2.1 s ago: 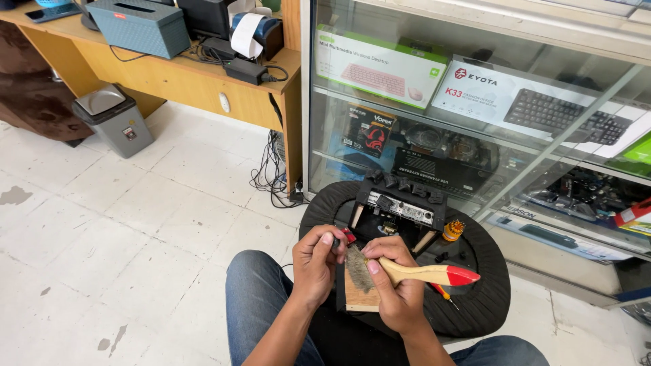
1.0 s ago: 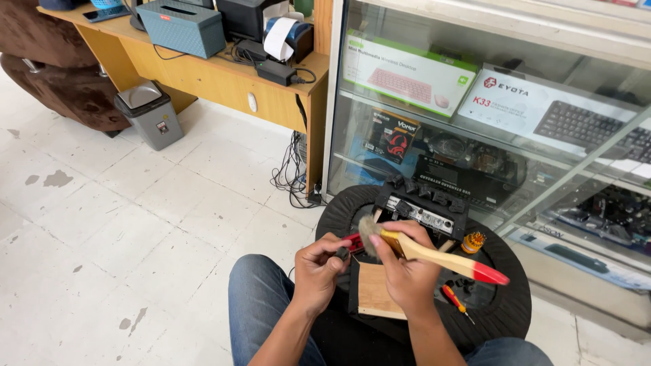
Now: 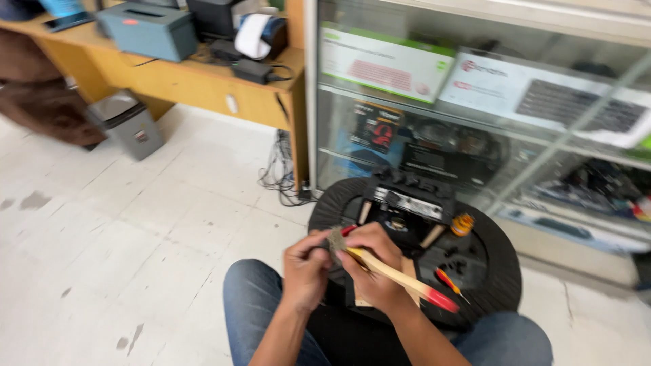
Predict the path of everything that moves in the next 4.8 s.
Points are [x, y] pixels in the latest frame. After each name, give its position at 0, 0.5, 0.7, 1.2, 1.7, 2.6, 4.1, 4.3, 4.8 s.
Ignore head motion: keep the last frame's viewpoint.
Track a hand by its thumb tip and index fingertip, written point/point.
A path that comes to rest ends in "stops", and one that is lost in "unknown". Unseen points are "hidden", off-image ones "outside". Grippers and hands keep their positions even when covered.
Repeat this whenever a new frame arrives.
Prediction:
wooden paintbrush with red tip: [389, 272] [499, 267] [511, 281] [534, 303] [557, 316] [493, 280] [507, 277] [460, 279] [501, 278]
small black knob: [327, 245] [344, 217] [349, 208] [360, 189] [359, 193] [407, 244] [407, 245] [410, 238] [424, 246]
left hand: [334, 254]/[331, 234] [374, 233]/[369, 224] [384, 202]/[380, 195] [377, 193]/[366, 173] [375, 195]/[364, 178] [412, 254]/[397, 227] [412, 260]/[387, 234] [414, 251]/[390, 228] [425, 251]/[410, 237]
right hand: [341, 251]/[346, 243] [458, 248]/[470, 245] [474, 263]/[485, 262] [494, 281]/[506, 281] [521, 286]/[530, 289] [445, 266]/[448, 254] [450, 266]/[477, 255] [406, 283]/[422, 267] [447, 262]/[464, 248]

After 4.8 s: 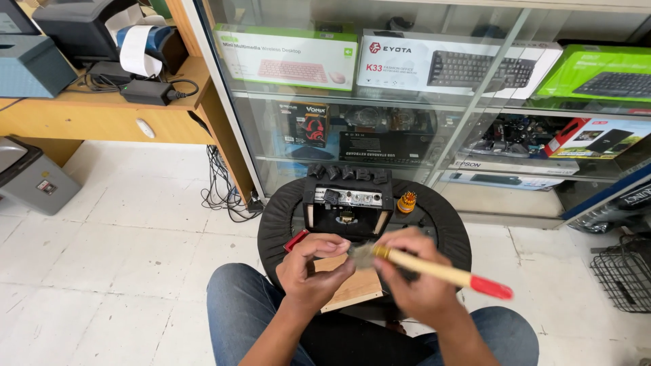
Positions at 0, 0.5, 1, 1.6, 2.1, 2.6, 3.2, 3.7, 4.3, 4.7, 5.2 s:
wooden paintbrush with red tip: [427, 267] [449, 248] [440, 257] [377, 266] [383, 262] [390, 261] [524, 276] [546, 294] [541, 270] [534, 261] [441, 235]
small black knob: [353, 251] [331, 246] [325, 223] [345, 233] [329, 227] [341, 221] [301, 183] [307, 180] hidden hidden hidden
left hand: [357, 254]/[336, 246] [339, 257]/[313, 233] [329, 231]/[312, 209] [347, 245]/[329, 220] [333, 235]/[315, 215] [346, 230]/[329, 211] [311, 185]/[300, 173] [311, 186]/[289, 174] [415, 255]/[417, 243] [410, 252]/[412, 244] [395, 245]/[392, 234]
right hand: [377, 262]/[388, 245] [398, 242]/[405, 228] [400, 252]/[392, 244] [357, 245]/[356, 225] [361, 239]/[355, 236] [361, 246]/[359, 249] [552, 273]/[547, 277] [590, 311]/[572, 287] [573, 291]/[545, 264] [568, 282]/[539, 257] [438, 236]/[443, 227]

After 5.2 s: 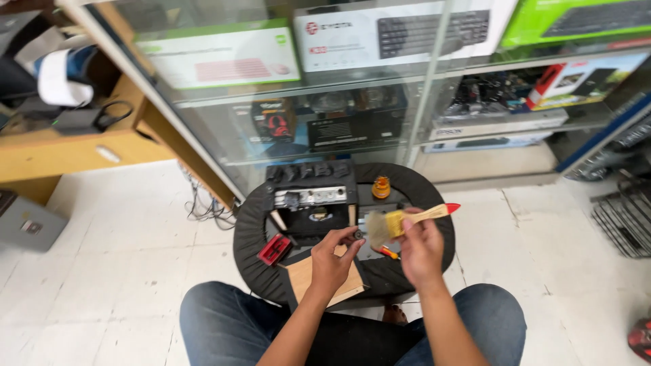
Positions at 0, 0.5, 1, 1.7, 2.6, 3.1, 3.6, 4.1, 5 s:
wooden paintbrush with red tip: [409, 220] [359, 219] [347, 233] [346, 240] [346, 246] [347, 281] [341, 290] [319, 289] [297, 276]
small black knob: [357, 234] [302, 259] [290, 260] [271, 261] [277, 258] [312, 268] [302, 275] hidden hidden
left hand: [361, 239]/[356, 228] [310, 264]/[299, 254] [304, 271]/[293, 263] [282, 269]/[266, 255] [284, 266]/[272, 251] [316, 275]/[309, 259] [303, 283]/[297, 270] [288, 296]/[280, 285] [266, 294]/[257, 287]
right hand: [406, 222]/[411, 211] [348, 225]/[352, 216] [336, 243]/[344, 227] [329, 249]/[336, 235] [330, 254]/[325, 243] [319, 263]/[322, 252] [311, 269]/[314, 265] [279, 290]/[296, 276] [294, 261]/[294, 271]

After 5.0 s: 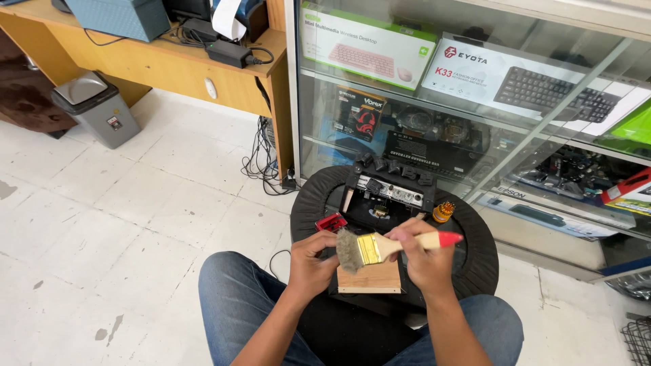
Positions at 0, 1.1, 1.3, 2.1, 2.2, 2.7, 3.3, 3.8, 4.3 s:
wooden paintbrush with red tip: [395, 245] [439, 249] [450, 246] [496, 293] [481, 303] [457, 297] [434, 286] [448, 261] [459, 290]
small black knob: hidden [373, 248] [382, 248] [397, 268] hidden hidden hidden [371, 270] [364, 270]
left hand: [352, 251]/[349, 242] [377, 257]/[372, 242] [382, 258]/[380, 241] [398, 280]/[398, 258] [404, 285]/[404, 266] [388, 273]/[389, 256] [379, 276]/[377, 266] [374, 279]/[371, 263] [368, 280]/[364, 264]
right hand: [399, 232]/[392, 240] [459, 237]/[441, 244] [457, 230]/[451, 244] [465, 284]/[469, 270] [449, 296]/[454, 283] [427, 291]/[426, 281] [413, 285]/[413, 271] [431, 262]/[427, 252] [423, 289]/[430, 273]

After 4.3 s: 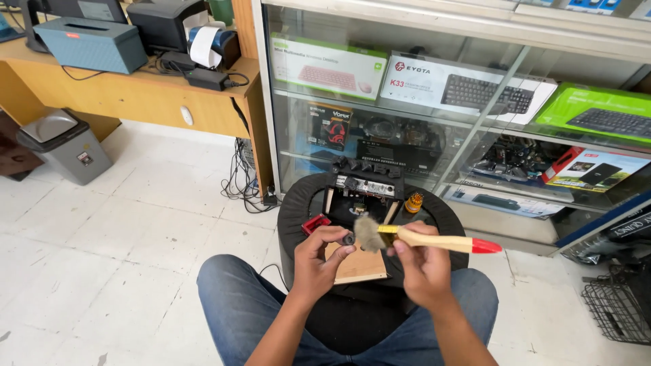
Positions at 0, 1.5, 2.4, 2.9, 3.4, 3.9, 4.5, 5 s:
wooden paintbrush with red tip: [425, 240] [413, 238] [412, 252] [384, 249] [402, 247] [411, 241] [383, 247] [421, 259]
small black knob: [348, 239] hidden [346, 227] [346, 229] [346, 230] [350, 233] [341, 208] [330, 161]
left hand: [353, 248]/[347, 233] [354, 250]/[347, 241] [339, 228]/[344, 221] [348, 227]/[351, 217] [337, 230]/[346, 226] [342, 231]/[351, 230] [335, 208]/[342, 204] [337, 161]/[332, 149]
right hand: [398, 245]/[401, 231] [390, 245]/[391, 235] [391, 245]/[399, 230] [371, 244]/[370, 232] [388, 244]/[389, 231] [390, 240]/[391, 230] [367, 250]/[367, 236] [407, 258]/[402, 269]

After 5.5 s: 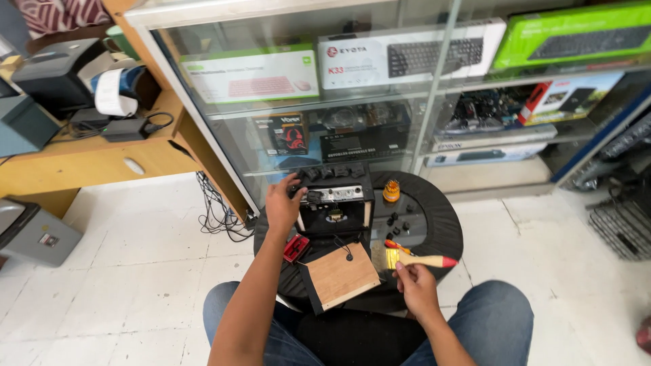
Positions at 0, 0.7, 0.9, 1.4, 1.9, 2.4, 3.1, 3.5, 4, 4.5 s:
wooden paintbrush with red tip: [412, 260] [479, 262] [468, 265] [457, 255] [413, 236] [398, 235] [371, 249] [364, 230] [381, 231] [379, 244]
small black knob: hidden hidden hidden [392, 231] [348, 250] [292, 254] [304, 255] [308, 254] stops
left hand: [305, 188]/[295, 173] [406, 236]/[405, 223] [398, 236]/[407, 218] [394, 235]/[393, 225] [355, 261]/[341, 240] [300, 263]/[284, 247] [303, 263]/[305, 244] [306, 262]/[308, 244] stops
right hand: [398, 263]/[397, 274] [465, 257]/[465, 261] [455, 260]/[450, 263] [443, 253]/[446, 251] [387, 248]/[408, 224] [369, 245]/[377, 225] [340, 255]/[346, 239] [341, 235]/[343, 223] [351, 240]/[358, 222] [345, 251]/[352, 234]

